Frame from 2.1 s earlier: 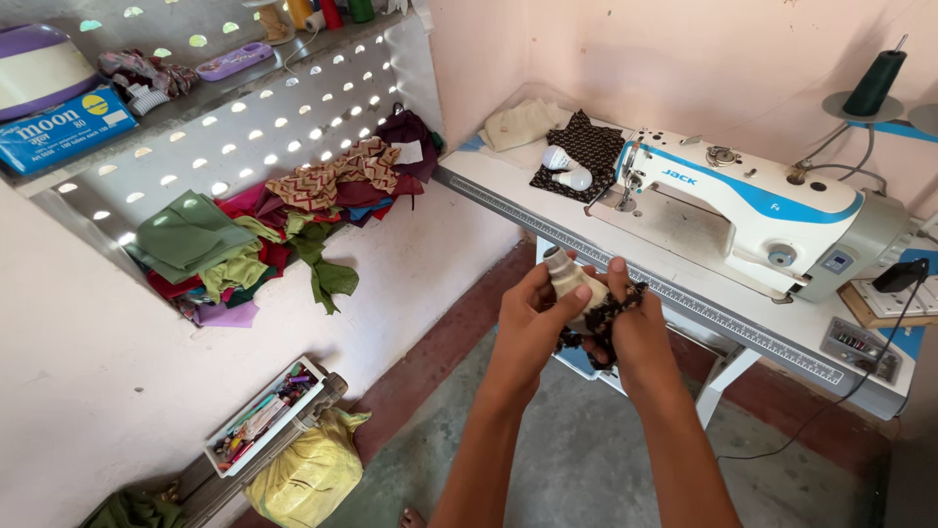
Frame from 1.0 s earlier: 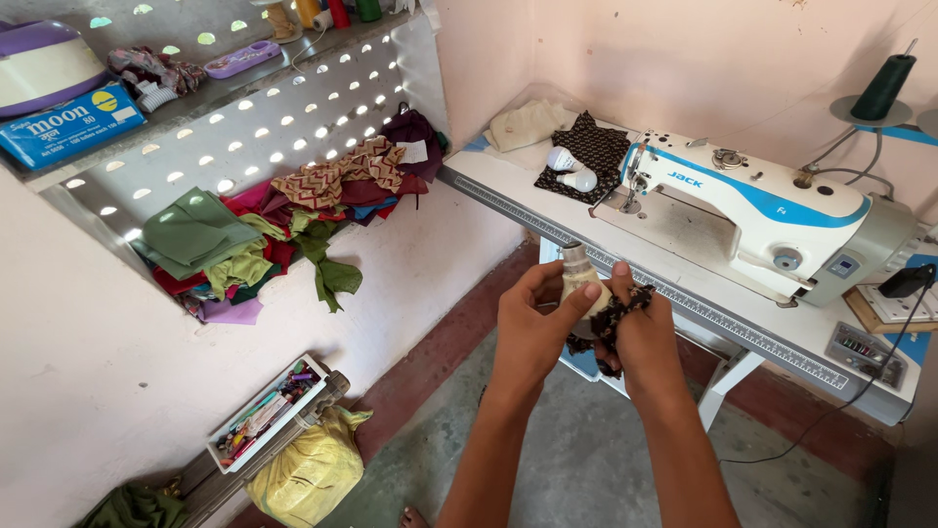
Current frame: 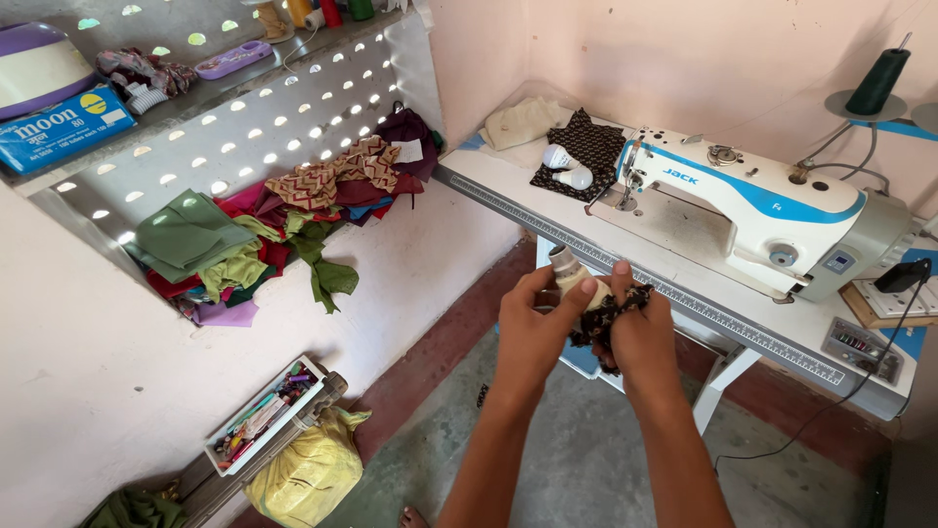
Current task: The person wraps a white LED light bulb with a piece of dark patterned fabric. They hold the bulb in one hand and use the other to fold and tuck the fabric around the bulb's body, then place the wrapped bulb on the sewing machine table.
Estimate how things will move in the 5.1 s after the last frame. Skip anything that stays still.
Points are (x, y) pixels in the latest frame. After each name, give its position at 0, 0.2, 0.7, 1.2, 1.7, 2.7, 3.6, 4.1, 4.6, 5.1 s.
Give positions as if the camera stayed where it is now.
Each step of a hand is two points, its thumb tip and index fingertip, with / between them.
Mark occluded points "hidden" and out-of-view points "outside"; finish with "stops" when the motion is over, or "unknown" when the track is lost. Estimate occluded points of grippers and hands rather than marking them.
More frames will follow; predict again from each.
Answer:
cream-white LED bulb: (580, 285) (584, 292) (590, 289) (586, 293) (589, 298) (557, 281) (536, 274) stops
dark patterned fabric piece: (604, 320) (611, 324) (613, 324) (617, 322) (633, 304) (601, 286) (584, 284) (588, 274) (584, 276) (580, 285)
left hand: (589, 284)/(577, 273) (585, 289)/(583, 267) (594, 286)/(585, 256) (605, 313)/(588, 274) (618, 324)/(592, 278) (575, 301)/(551, 267) (539, 268)/(538, 262) (545, 271)/(544, 265) (545, 272)/(540, 262) (540, 279)/(539, 261)
right hand: (624, 261)/(585, 292) (629, 262)/(593, 291) (628, 262)/(599, 289) (629, 262)/(597, 287) (645, 267)/(630, 272) (594, 273)/(583, 269) (558, 297)/(578, 280) (577, 288)/(580, 265) (578, 292)/(577, 271) (567, 303)/(564, 284)

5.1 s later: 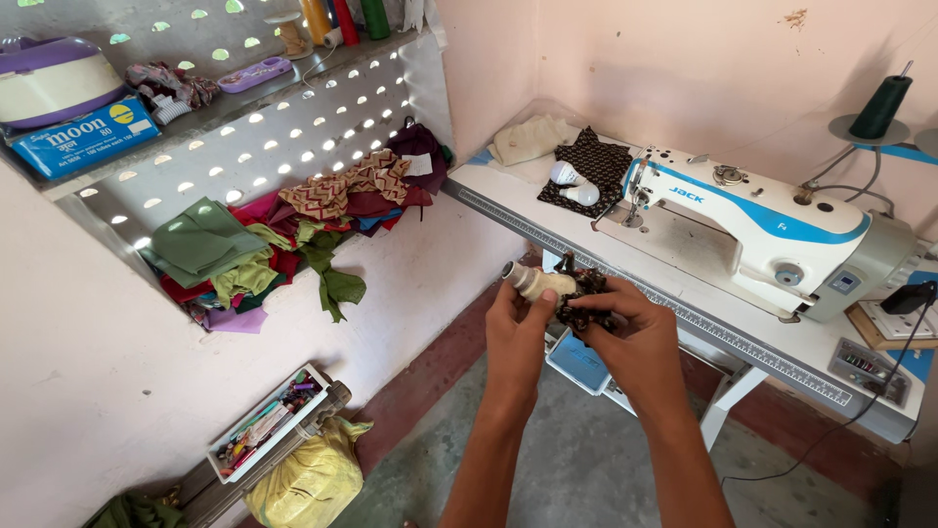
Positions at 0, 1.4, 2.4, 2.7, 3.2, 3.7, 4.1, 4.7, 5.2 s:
cream-white LED bulb: (545, 287) (550, 305) (561, 295) (574, 300) (564, 304) (564, 302) (554, 299) (556, 292) (565, 290)
dark patterned fabric piece: (588, 298) (588, 308) (603, 303) (602, 288) (599, 305) (598, 311) (590, 312) (583, 320) (593, 324)
left hand: (549, 292)/(548, 274) (527, 278)/(551, 279) (555, 279)/(560, 272) (555, 286)/(564, 278) (550, 285)/(547, 277) stops
right hand: (575, 315)/(572, 297) (582, 320)/(575, 299) (595, 307)/(595, 285) (612, 293)/(601, 282) (597, 299)/(585, 294) (609, 286)/(589, 288) (588, 304)/(589, 280) (585, 314)/(581, 278) (589, 319)/(592, 278)

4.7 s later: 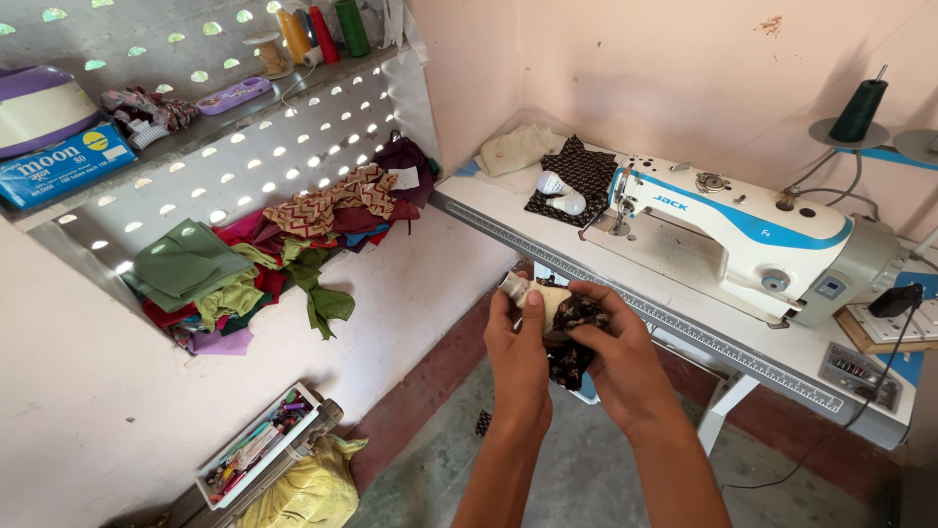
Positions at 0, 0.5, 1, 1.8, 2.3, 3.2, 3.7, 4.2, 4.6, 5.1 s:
cream-white LED bulb: (545, 304) (554, 301) (558, 298) (563, 309) stops
dark patterned fabric piece: (573, 331) (583, 335) (591, 334) (602, 334) (600, 346) (603, 341) (603, 339) (603, 338) (598, 340) (595, 342)
left hand: (531, 293)/(532, 276) (537, 294)/(536, 272) (554, 296)/(547, 278) (565, 302)/(552, 283) (566, 302)/(553, 288) (560, 306)/(546, 283) (558, 309)/(548, 287) (560, 313)/(549, 288) (563, 316)/(553, 289) (562, 321)/(555, 293)
right hand: (575, 325)/(570, 289) (579, 330)/(581, 289) (582, 332)/(587, 290) (601, 312)/(593, 293) (594, 322)/(587, 295) (599, 322)/(592, 296) (601, 322)/(593, 298) (605, 320)/(596, 298) (589, 335)/(591, 300) (585, 344)/(586, 301)

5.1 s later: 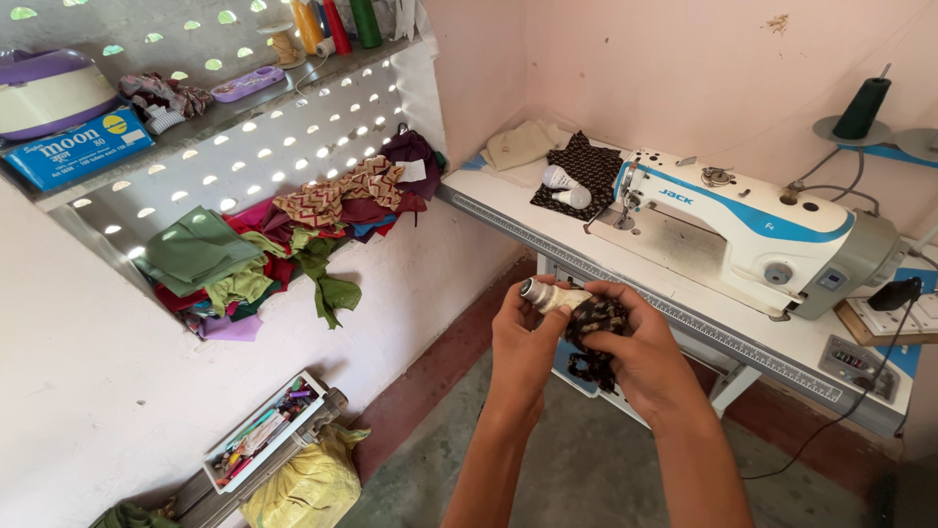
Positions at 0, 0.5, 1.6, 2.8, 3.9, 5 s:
left hand: (562, 310)/(556, 283) (554, 305)/(540, 276) (571, 303)/(552, 284) (562, 306)/(546, 270) (551, 307)/(535, 270) (540, 289)/(521, 284)
right hand: (585, 334)/(586, 291) (582, 337)/(569, 296) (606, 311)/(591, 294) (600, 332)/(590, 291) (587, 339)/(578, 297) (600, 322)/(579, 293)

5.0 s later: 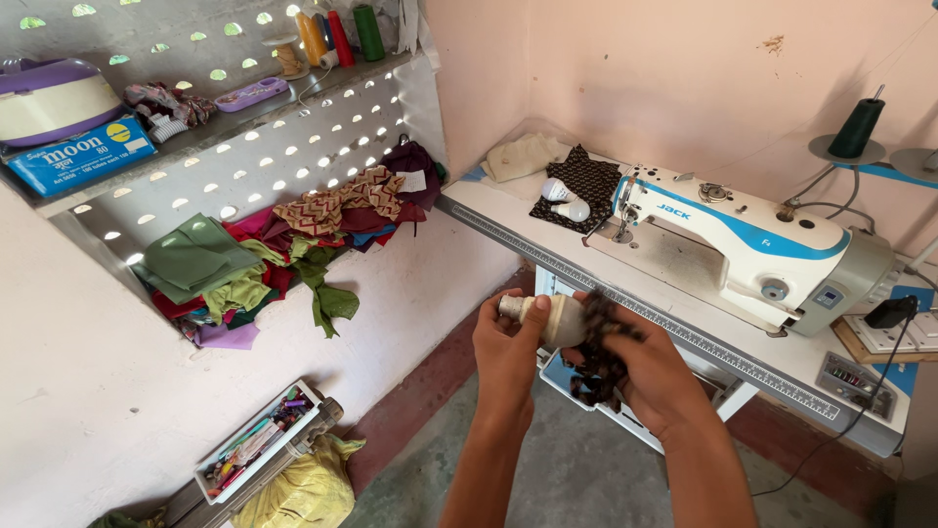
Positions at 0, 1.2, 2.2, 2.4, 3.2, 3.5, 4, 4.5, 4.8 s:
left hand: (540, 300)/(521, 294) (523, 296)/(534, 298) (535, 299)/(538, 294) (529, 299)/(531, 294) (520, 302)/(524, 295) (522, 303)/(525, 294) stops
right hand: (599, 333)/(579, 304) (595, 340)/(581, 307) (607, 318)/(600, 300) (601, 316)/(600, 297) (594, 327)/(591, 309) stops

